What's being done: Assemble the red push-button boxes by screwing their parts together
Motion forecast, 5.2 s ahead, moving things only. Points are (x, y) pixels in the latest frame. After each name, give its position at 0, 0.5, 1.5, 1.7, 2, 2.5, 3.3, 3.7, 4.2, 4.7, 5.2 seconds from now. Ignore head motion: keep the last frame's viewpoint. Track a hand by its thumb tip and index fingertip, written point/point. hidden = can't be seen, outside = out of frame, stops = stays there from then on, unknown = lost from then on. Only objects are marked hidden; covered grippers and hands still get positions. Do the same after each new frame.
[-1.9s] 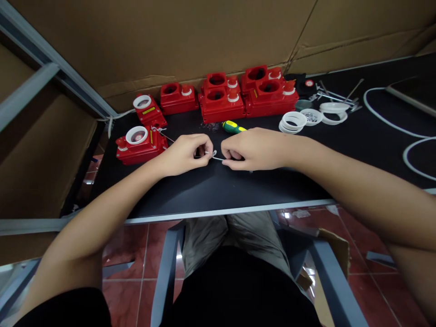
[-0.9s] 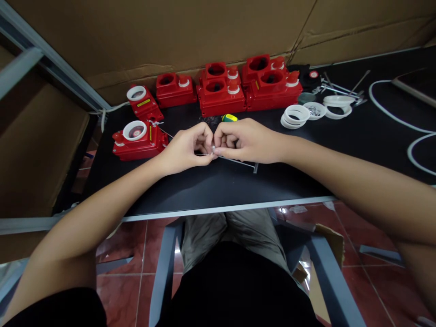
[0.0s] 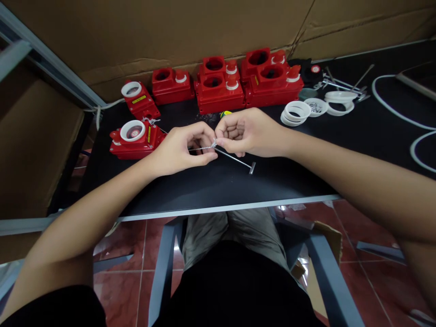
small metal T-shaped hammer: (235, 159) (233, 160) (229, 160) (229, 160) (229, 161) (229, 160) (233, 164) (233, 163) (239, 166) (234, 166) (243, 170)
left hand: (221, 161)/(210, 149) (226, 157)/(210, 155) (224, 144)/(210, 145) (226, 146)/(208, 146) (226, 153)/(206, 148) (226, 153)/(206, 148) (219, 160)/(208, 155) (219, 150)/(203, 144) (215, 152)/(204, 143) (219, 153)/(199, 140) (208, 157)/(202, 141)
right hand: (208, 155)/(221, 146) (208, 153)/(225, 143) (204, 145)/(221, 137) (203, 144)/(221, 138) (201, 144)/(221, 138) (213, 150)/(224, 147) (216, 152)/(218, 155) (220, 149)/(221, 150) (220, 149)/(218, 152) (219, 148)/(218, 150) (218, 149)/(216, 154)

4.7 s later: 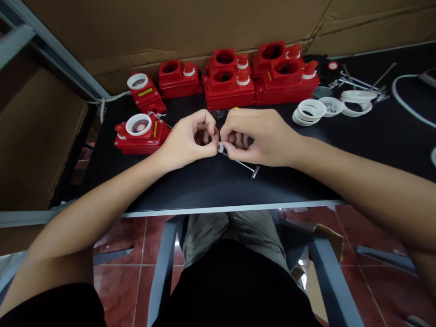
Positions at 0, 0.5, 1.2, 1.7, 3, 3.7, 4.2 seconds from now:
small metal T-shaped hammer: (243, 164) (252, 170) (238, 163) (244, 166) (238, 164) (239, 164) (245, 167)
left hand: (228, 150)/(207, 136) (215, 155)/(210, 138) (216, 153)/(208, 136) (214, 154)/(210, 139) (216, 155)/(210, 140) (217, 156)/(212, 141) (216, 157)/(214, 142)

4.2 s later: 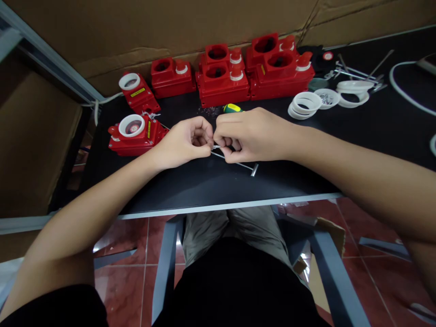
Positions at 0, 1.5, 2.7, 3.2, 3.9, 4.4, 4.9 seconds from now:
small metal T-shaped hammer: (240, 164) (233, 161) stops
white string: (215, 147) (215, 144) (213, 139) (213, 139) (214, 143) (213, 143) (208, 147)
left hand: (211, 156)/(208, 140) (209, 155)/(204, 141) (217, 149)/(208, 144) (214, 147)/(208, 146) (213, 146)/(208, 142) (207, 148)/(205, 148) (203, 145)/(206, 149)
right hand: (224, 148)/(223, 149) (227, 144)/(226, 144) (228, 131)/(227, 127) (219, 141)/(215, 142) (218, 142)/(217, 143) (220, 145)/(217, 146) (214, 140)/(209, 145)

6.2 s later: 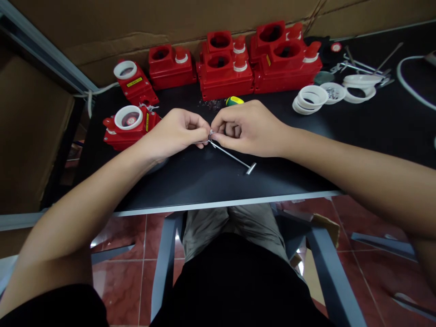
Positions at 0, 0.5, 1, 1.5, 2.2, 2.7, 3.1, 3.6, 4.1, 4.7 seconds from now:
white string: (211, 137) (211, 137) (211, 141) (212, 140) (213, 137) (215, 135) (215, 133) (217, 135) (214, 132) (215, 129)
left hand: (206, 138)/(205, 141) (209, 140)/(205, 141) (205, 140)/(208, 143) (207, 140)/(209, 144) (211, 143)/(209, 141) (215, 137)/(210, 134) (225, 133)/(207, 132) (230, 134)/(210, 135) (214, 128)/(203, 135) (227, 127)/(207, 129)
right hand: (212, 138)/(213, 141) (212, 141)/(217, 142) (215, 134)/(208, 134) (215, 131)/(207, 131) (215, 134)/(206, 134) (216, 137)/(214, 135) stops

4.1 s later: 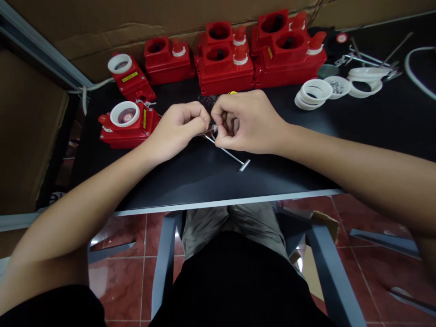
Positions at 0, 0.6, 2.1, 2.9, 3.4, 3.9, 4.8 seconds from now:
small metal T-shaped hammer: (228, 153) (229, 153) (219, 129) outside hidden hidden hidden
white string: (213, 129) (214, 126) (198, 122) (213, 131) (224, 140) (226, 173) (218, 169)
green and yellow screwdriver: (234, 93) (234, 93) (234, 93) (234, 93) (234, 93) (234, 93) (246, 103)
left hand: (213, 125)/(202, 132) (227, 124)/(206, 126) (198, 77)/(191, 80) (210, 135)/(200, 148) (215, 139)/(217, 144) (230, 167)/(230, 172) (224, 168)/(232, 169)
right hand: (218, 134)/(216, 130) (218, 134)/(216, 130) (221, 137)/(237, 139) outside/(302, 12) outside outside/(326, 49) (233, 116)/(232, 101)

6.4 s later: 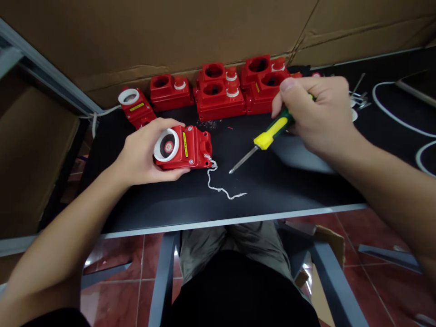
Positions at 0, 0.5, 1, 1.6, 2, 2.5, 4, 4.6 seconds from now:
red push-button box with white ring: (183, 149) (184, 149) (184, 148) (184, 147) (185, 143) (183, 140) (179, 138) (179, 139)
green and yellow screwdriver: (268, 137) (258, 132) (256, 133) (257, 132) (259, 128) (256, 126) (246, 125) (245, 131)
left hand: (188, 172)/(183, 128) (191, 172)/(185, 129) (186, 170)/(183, 126) (186, 168)/(185, 125) (188, 167)/(184, 121) (189, 158)/(181, 119) (183, 155)/(177, 117) (187, 155)/(179, 121)
right hand: (263, 72)/(275, 121) (256, 80)/(267, 122) (262, 91)/(261, 123) (263, 87)/(264, 122) (276, 75)/(264, 118) (270, 96)/(270, 110) (257, 120)/(255, 115) (262, 111)/(246, 116)

